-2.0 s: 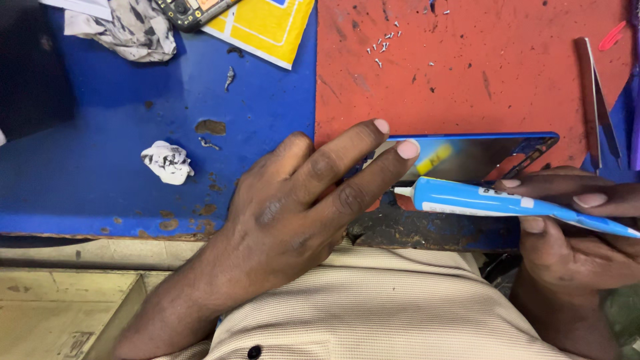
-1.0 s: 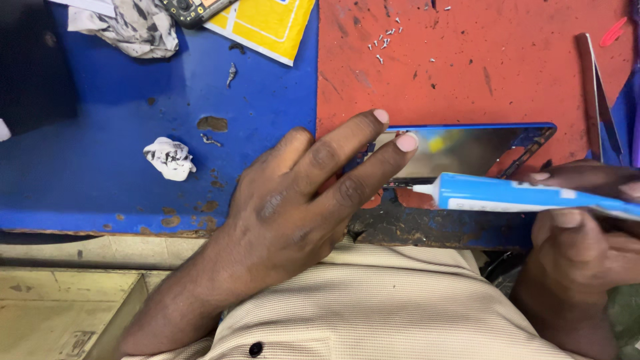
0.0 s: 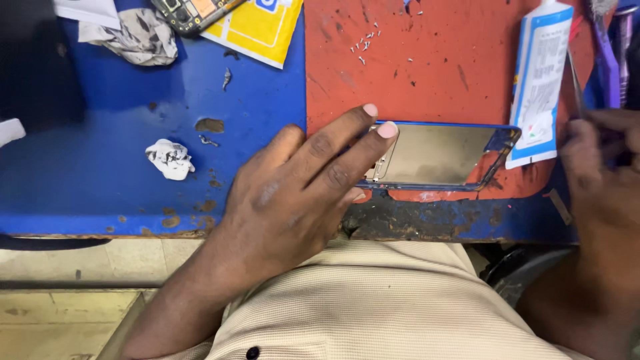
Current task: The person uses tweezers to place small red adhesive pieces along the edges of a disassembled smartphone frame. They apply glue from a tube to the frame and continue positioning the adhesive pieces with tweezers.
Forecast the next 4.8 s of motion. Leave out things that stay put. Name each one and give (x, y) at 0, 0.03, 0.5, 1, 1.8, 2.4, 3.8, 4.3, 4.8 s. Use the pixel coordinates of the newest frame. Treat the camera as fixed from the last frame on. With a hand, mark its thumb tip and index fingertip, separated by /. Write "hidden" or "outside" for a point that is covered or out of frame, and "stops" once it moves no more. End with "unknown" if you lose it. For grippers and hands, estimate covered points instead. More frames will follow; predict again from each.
blue smartphone frame: (416, 156) (417, 155) (427, 153) stops
metal tweezers: (577, 88) (573, 96) (511, 225) (494, 222) stops
left hand: (361, 187)/(388, 126) (360, 188)/(386, 127) (356, 180)/(388, 138) (345, 177)/(389, 134) (346, 177)/(390, 137) (343, 177)/(389, 137) (346, 176)/(391, 136) (349, 174)/(391, 136) (341, 175)/(390, 135)
right hand: (578, 135)/(591, 130) (582, 139)/(595, 133) (478, 211)/(502, 199) (435, 200)/(453, 188) stops

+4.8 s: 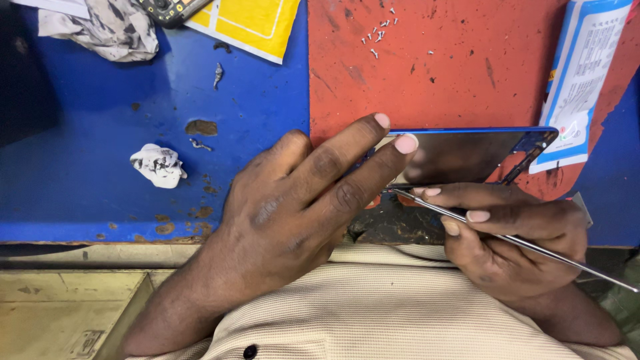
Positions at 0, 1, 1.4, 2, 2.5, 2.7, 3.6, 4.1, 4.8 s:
blue smartphone frame: (443, 158) (441, 161) (435, 156) (443, 158) (434, 155) (429, 150) (417, 134) stops
metal tweezers: (512, 239) (517, 254) (535, 238) (526, 237) (531, 241) (555, 244) outside (570, 120) (570, 120)
small metal cutter blade: (583, 208) (583, 208) (583, 208) (583, 208) (583, 208) (583, 208) (583, 208) (583, 208) (608, 236)
left hand: (346, 184)/(403, 147) (348, 184)/(401, 149) (368, 194)/(400, 137) (373, 190)/(403, 148) (370, 198)/(407, 145) (375, 205)/(401, 133) (274, 165)/(224, 173) (281, 188)/(297, 178) (523, 256)/(565, 230)
right hand: (445, 214)/(471, 206) (459, 236)/(498, 221) (487, 216)/(523, 212) (463, 214)/(481, 206) (471, 224)/(498, 199) (518, 224)/(552, 216) (639, 181)/outside (598, 216)/(616, 212) (607, 252)/(623, 246)

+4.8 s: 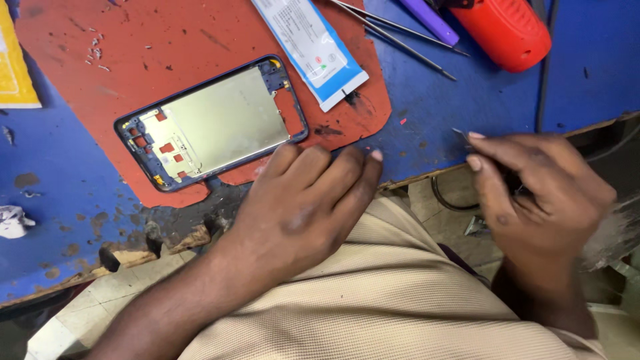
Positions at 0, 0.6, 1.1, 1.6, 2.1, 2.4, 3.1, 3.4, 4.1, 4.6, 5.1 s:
blue smartphone frame: (212, 123) (212, 123) (212, 123) (212, 123) (212, 123) (212, 123) (212, 123) (212, 123) (212, 123) (212, 123) (222, 143)
blue and white glue tube: (305, 42) (305, 42) (305, 42) (305, 42) (305, 42) (305, 42) (305, 42) (305, 42) (305, 42) (288, 41) outside
metal tweezers: (396, 35) (396, 35) (396, 35) (396, 35) (396, 35) (396, 35) (396, 35) (396, 35) (386, 36) (373, 37) (356, 38)
small metal cutter blade: (464, 137) (411, 125) (407, 124) (404, 124) (411, 128) (411, 128) (432, 145) (460, 110) hidden hidden hidden
left hand: (352, 198)/(372, 155) (377, 176)/(399, 137) (376, 174)/(400, 133) (377, 175)/(402, 130) (385, 169)/(405, 128) (390, 172)/(404, 129) (374, 176)/(400, 139) (374, 183)/(395, 146) (282, 201)/(293, 182) (145, 218)/(36, 165) (160, 217)/(69, 170)
right hand: (473, 154)/(477, 141) (428, 150)/(432, 124) (423, 149)/(427, 123) (419, 156)/(420, 133) (423, 168)/(426, 137) (419, 170)/(427, 137) (443, 167)/(458, 163) (477, 131)/(487, 129) (409, 78)/(415, 62) (291, 94)/(279, 47) (393, 74)/(389, 55)

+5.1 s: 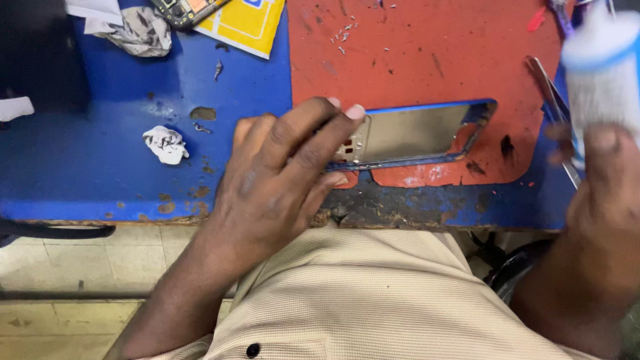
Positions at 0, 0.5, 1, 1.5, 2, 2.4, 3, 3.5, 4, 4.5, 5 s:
blue smartphone frame: (396, 136) (408, 142) (409, 141) (411, 141) (392, 141) (381, 136) (377, 137) (370, 132) (368, 130) (369, 130) (377, 138)
blue and white glue tube: (606, 95) (497, 189) (493, 184) (499, 185) (592, 51) (564, 60) stops
metal tweezers: (556, 115) (556, 115) (556, 115) (556, 115) (556, 115) (556, 115) (596, 134) outside (617, 243) (616, 245) (622, 241)
left hand: (337, 178)/(356, 113) (336, 161)/(366, 120) (336, 160)/(365, 121) (329, 156)/(361, 121) (329, 169)/(357, 115) (349, 169)/(360, 112) (347, 168)/(358, 111) (339, 169)/(345, 111) (343, 167)/(343, 110) (343, 165)/(343, 110) (348, 172)/(356, 115)
right hand: (563, 141)/(566, 126) (504, 179)/(523, 184) (491, 175)/(512, 174) (503, 177)/(519, 174) (564, 81)/(581, 71) (599, 121)/(631, 106) (594, 166)/(612, 145) (600, 214)/outside (579, 215)/(608, 226) (580, 216)/(609, 229) (593, 231)/(622, 224)

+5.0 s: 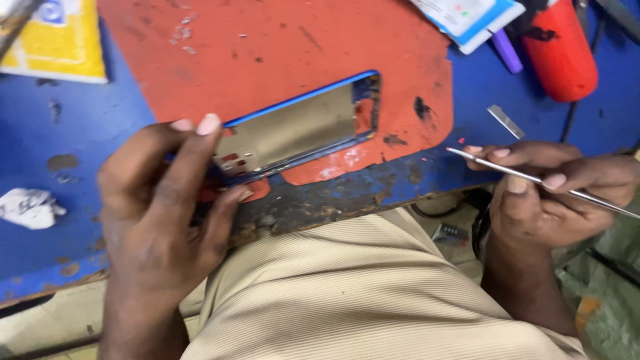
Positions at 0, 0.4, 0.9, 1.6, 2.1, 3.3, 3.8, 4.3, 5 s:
blue smartphone frame: (280, 131) (275, 156) (250, 153) (254, 149) stops
metal tweezers: (545, 183) (400, 205) (361, 193) (353, 193) (353, 190) (350, 183) (353, 188) (343, 197) (344, 196)
left hand: (243, 183)/(209, 124) (228, 190)/(210, 155) (212, 197)/(205, 153) (211, 191)/(215, 151) (210, 191)/(214, 150) (211, 190)/(214, 150) (211, 192)/(212, 150) (214, 194)/(208, 148) (221, 192)/(211, 147)
right hand: (517, 178)/(547, 161) (358, 190)/(397, 180) (331, 184)/(361, 175) (325, 187)/(356, 173) (326, 182)/(358, 167) (325, 180)/(359, 163) (326, 183)/(358, 165) (319, 195)/(348, 175) (319, 195)/(344, 179)

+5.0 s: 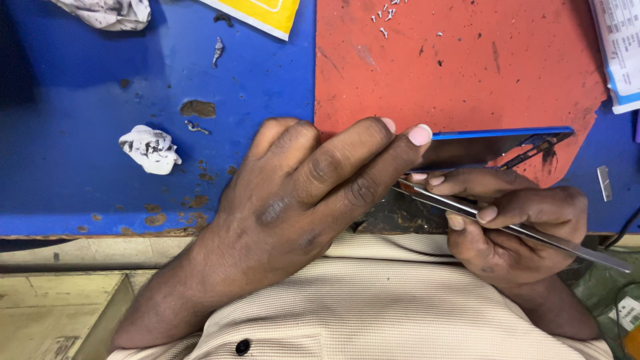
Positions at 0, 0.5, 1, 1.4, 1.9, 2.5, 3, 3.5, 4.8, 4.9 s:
blue smartphone frame: (453, 152) (455, 152) (448, 160) (456, 169) (481, 186) (466, 174) (472, 179) (473, 179) stops
metal tweezers: (511, 226) (524, 226) (617, 215) (638, 213) (628, 207) (631, 158) (564, 97) (568, 112) (550, 118) (551, 116)
left hand: (370, 181)/(417, 140) (366, 182)/(417, 138) (371, 202)/(415, 129) (389, 221)/(403, 138) (403, 234)/(405, 126) (393, 228)/(385, 110) (407, 228)/(406, 113) (410, 228)/(407, 118) (411, 231)/(417, 114) (413, 229)/(416, 114)
right hand: (458, 212)/(493, 205) (481, 215)/(520, 202) (612, 220)/outside (638, 233)/outside (636, 231)/outside (609, 171)/(637, 156) (526, 107)/(541, 120) (522, 116)/(536, 132) (531, 123)/(541, 128) (528, 124)/(539, 132)

